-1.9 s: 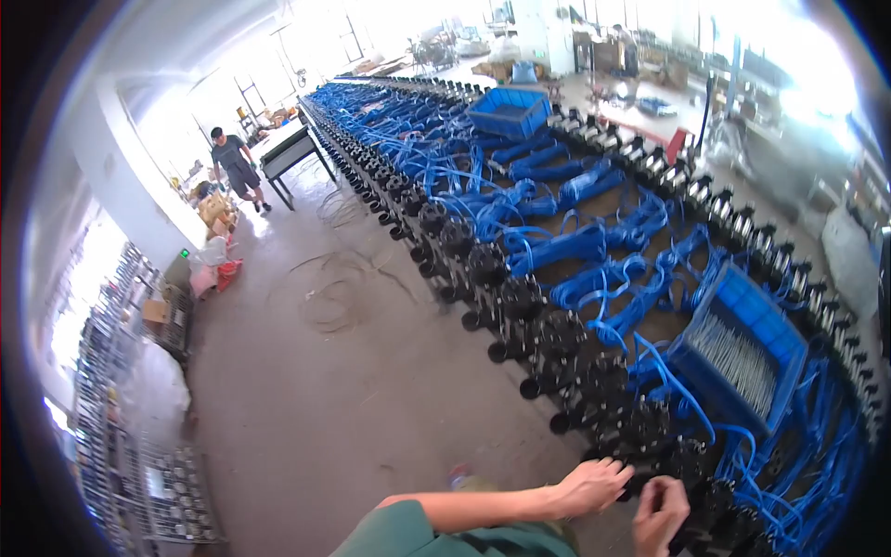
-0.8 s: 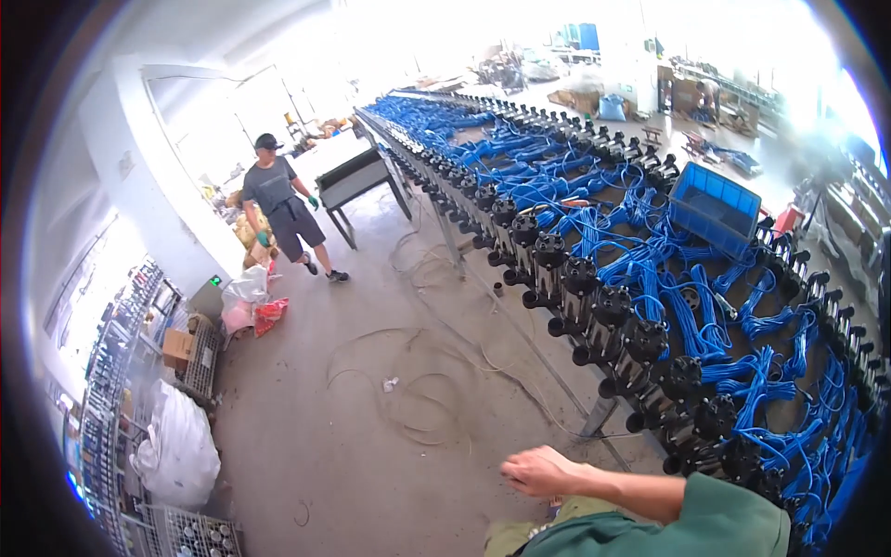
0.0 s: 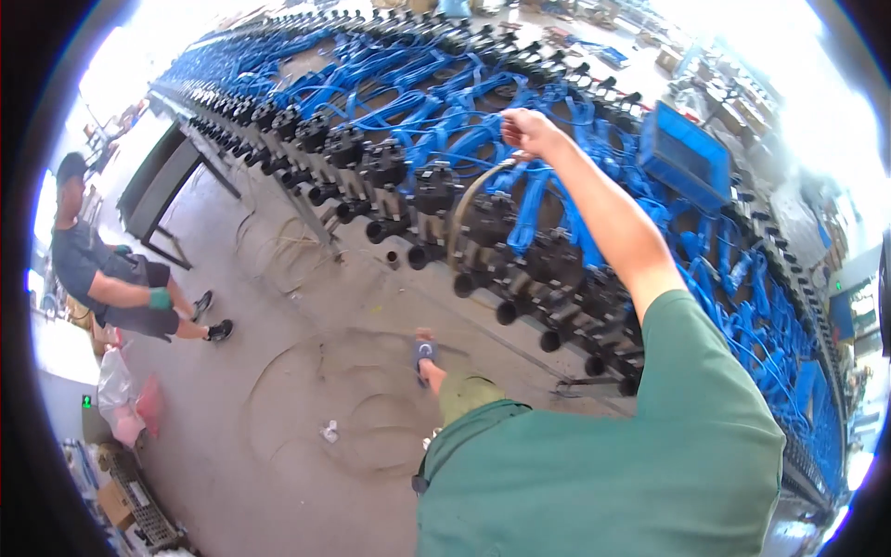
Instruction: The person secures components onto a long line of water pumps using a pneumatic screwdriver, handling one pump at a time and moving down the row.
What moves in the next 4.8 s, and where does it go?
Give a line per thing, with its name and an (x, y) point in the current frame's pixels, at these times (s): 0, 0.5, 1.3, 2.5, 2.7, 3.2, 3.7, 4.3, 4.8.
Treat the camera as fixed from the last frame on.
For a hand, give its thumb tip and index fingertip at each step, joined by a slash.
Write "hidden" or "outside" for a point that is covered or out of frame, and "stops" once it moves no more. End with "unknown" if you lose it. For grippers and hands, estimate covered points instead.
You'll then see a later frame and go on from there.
orange pneumatic screwdriver with air hose: (523, 150) (545, 173) (523, 341) (588, 356) (578, 327) (550, 268) (509, 247) (528, 346) (518, 284)
left hand: (304, 416)/(296, 404) (140, 121)/(143, 114) (434, 248)/(443, 218) (447, 262)/(431, 241) (460, 270)/(460, 261) (463, 269)/(465, 261) (460, 268)/(462, 263) (488, 221)/(500, 227) (483, 252)/(495, 263)
right hand: (499, 115)/(507, 123) (511, 156)/(515, 167) (458, 243)/(479, 301) (542, 274)/(568, 239) (518, 238)/(535, 203) (478, 198)/(486, 182) (464, 193)/(468, 169) (559, 227)/(576, 216) (537, 191)/(553, 183)

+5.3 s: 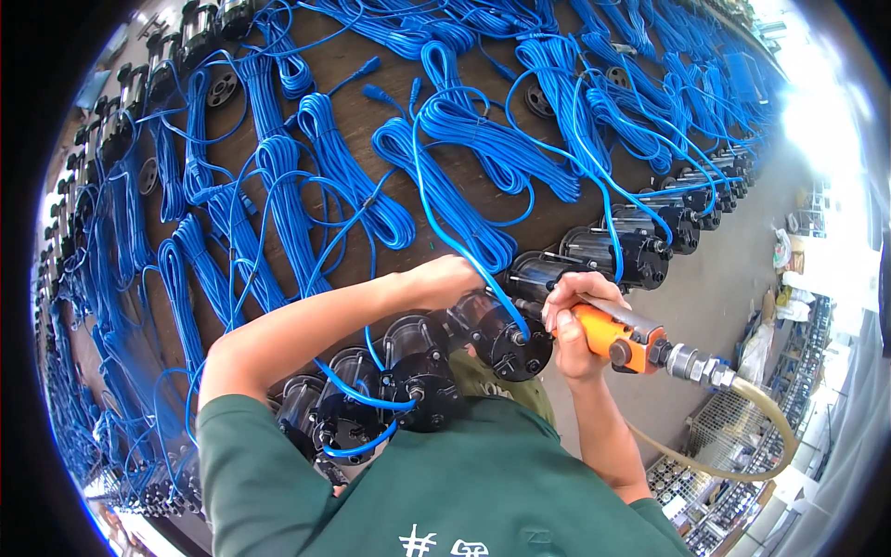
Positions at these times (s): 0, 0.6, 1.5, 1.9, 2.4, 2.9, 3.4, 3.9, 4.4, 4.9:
orange pneumatic screwdriver with air hose: (613, 337) (603, 434) (696, 388) (664, 370) (637, 369) (621, 377) (564, 408) (571, 387) (649, 363) (632, 311)
black water pump with blue cable: (504, 338) (504, 338) (504, 338) (504, 338) (504, 338) (508, 339) (422, 346) (426, 329) (506, 329) (485, 324)
left hand: (463, 300)/(469, 294) (448, 317)/(455, 307) (468, 445)/(470, 431) (513, 305)/(517, 302) (513, 310)/(517, 307) (520, 323)/(462, 343) (523, 314)/(462, 318) (522, 311)/(465, 288) (520, 317)/(456, 313) (497, 312)/(471, 311)
right hand: (562, 313)/(571, 279) (546, 398)/(561, 374) (629, 373)/(638, 341) (628, 365)/(622, 333) (594, 367)/(590, 349) (574, 380)/(554, 363) (515, 412)/(499, 411) (511, 383)/(480, 368) (566, 375)/(561, 353) (581, 332)/(589, 312)

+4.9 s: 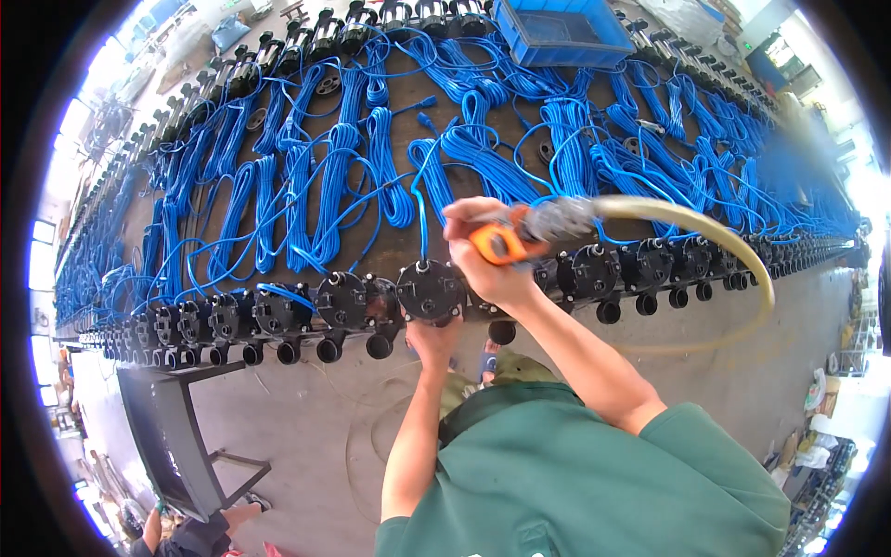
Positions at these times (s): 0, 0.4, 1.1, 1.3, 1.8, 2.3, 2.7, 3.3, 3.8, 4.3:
orange pneumatic screwdriver with air hose: (507, 240) (487, 242) (535, 321) (695, 312) (665, 319) (549, 295) (537, 295) (660, 328) (616, 277) (589, 264)
left hand: (456, 308)/(434, 297) (457, 318)/(413, 293) (644, 271)/(643, 255) (489, 300)/(462, 285) (480, 318)/(477, 312) (485, 315)/(482, 309) (482, 322)/(481, 316) (494, 264)/(508, 265) (495, 283)/(504, 285) (479, 277)/(492, 275)
right hand: (453, 242)/(451, 211) (445, 255)/(436, 235) (518, 337)/(525, 277) (662, 294)/(682, 264) (621, 313)/(622, 275) (501, 301)/(493, 283) (501, 305)/(485, 279) (616, 305)/(628, 278) (573, 258)/(588, 237) (549, 242)/(559, 225)

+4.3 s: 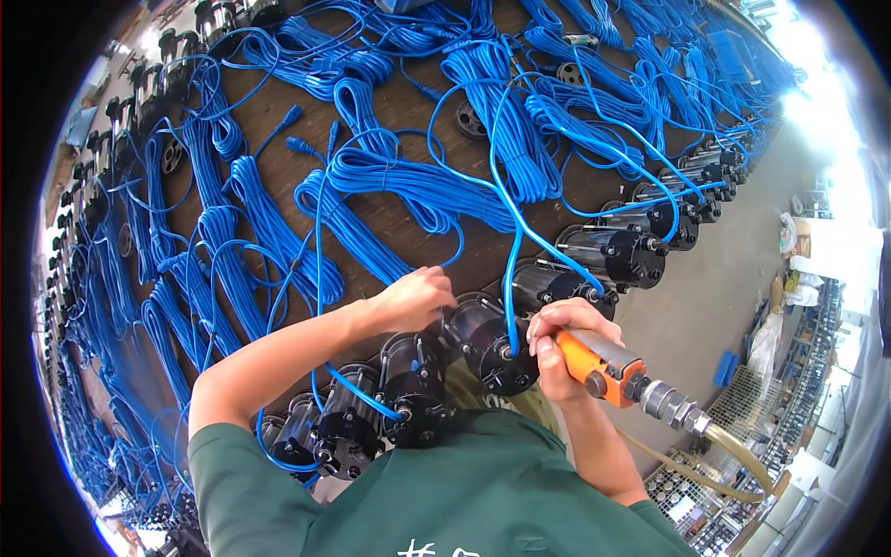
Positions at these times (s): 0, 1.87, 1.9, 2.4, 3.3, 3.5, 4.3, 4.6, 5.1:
orange pneumatic screwdriver with air hose: (599, 366) (682, 387) (692, 386) (668, 382) (628, 375) (623, 394) (521, 354) (545, 375) (637, 376)
black water pump with blue cable: (494, 345) (494, 345) (494, 345) (494, 345) (492, 349) (491, 338) (422, 348) (422, 346) (489, 341)
left hand: (446, 317)/(458, 307) (516, 337)/(524, 329) (513, 328)/(521, 321) (511, 314)/(520, 313) (515, 336)/(473, 359) (516, 321)/(442, 341) (526, 330)/(464, 299) (524, 322)/(459, 303) (504, 323)/(443, 325)
right hand: (541, 338)/(547, 311) (641, 383)/(645, 354) (637, 382)/(639, 354) (596, 381)/(590, 363) (558, 384)/(545, 379) (557, 403)/(534, 393) (479, 360)/(452, 341) (499, 383)/(457, 355) (572, 404)/(553, 395)

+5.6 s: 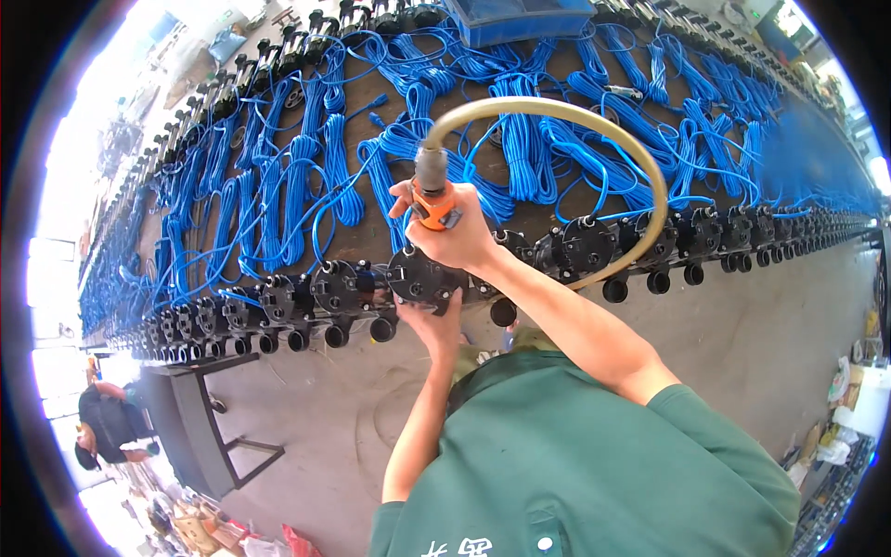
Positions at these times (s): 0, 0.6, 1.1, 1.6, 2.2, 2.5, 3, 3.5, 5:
orange pneumatic screwdriver with air hose: (434, 205) (542, 259) (482, 264) (642, 306) (618, 257) (583, 234) (573, 235) (528, 219) (708, 283)
left hand: (457, 296)/(426, 290) (486, 294)/(482, 291) (484, 296)/(481, 295) (442, 280)/(425, 285) (500, 261)/(514, 262) (501, 262)/(512, 264) (495, 260)/(504, 259) (477, 269)/(483, 265) (560, 336)/(554, 316)
right hand: (414, 222)/(401, 198) (495, 272)/(483, 243) (461, 283)/(440, 265) (583, 292)/(590, 252) (576, 245)/(600, 220) (548, 220)/(561, 203) (538, 220)/(547, 202) (500, 225)/(517, 182) (682, 273)/(676, 206)

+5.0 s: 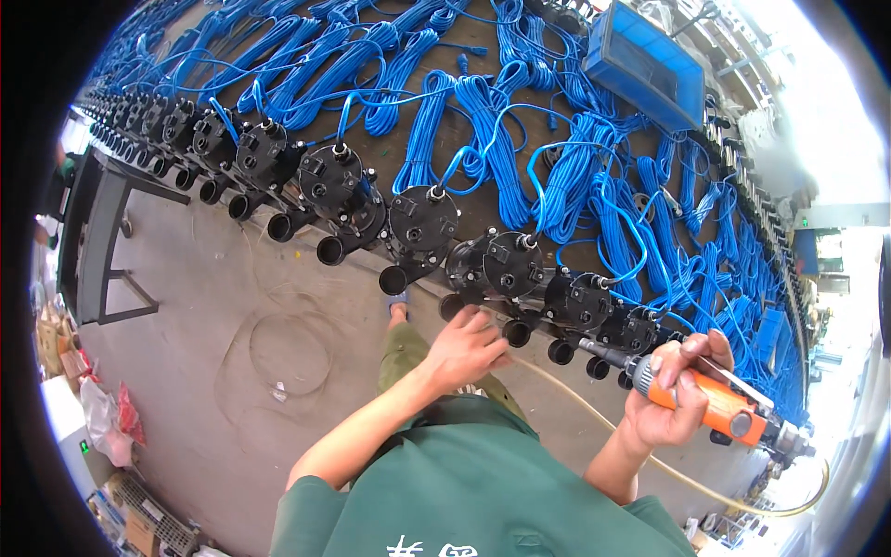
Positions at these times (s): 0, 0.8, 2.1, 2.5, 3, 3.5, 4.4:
orange pneumatic screwdriver with air hose: (703, 398) (629, 331) (565, 216) (566, 263) (638, 288) (595, 243) (604, 311)
black water pump with blue cable: (501, 266) (501, 266) (435, 229) (435, 230) (502, 266) (491, 263) (499, 262)
left hand: (499, 364)/(506, 342) (491, 301)/(501, 302) (508, 312)/(490, 241) (508, 310)/(483, 243) (491, 292)/(467, 244) (480, 302)/(452, 274) (502, 307)/(504, 299)
right hand: (687, 379)/(714, 325) (594, 312)/(614, 261) (521, 200)/(528, 172) (505, 250)/(505, 216) (592, 249)/(603, 226) (572, 236)/(581, 208) (572, 301)/(579, 284)

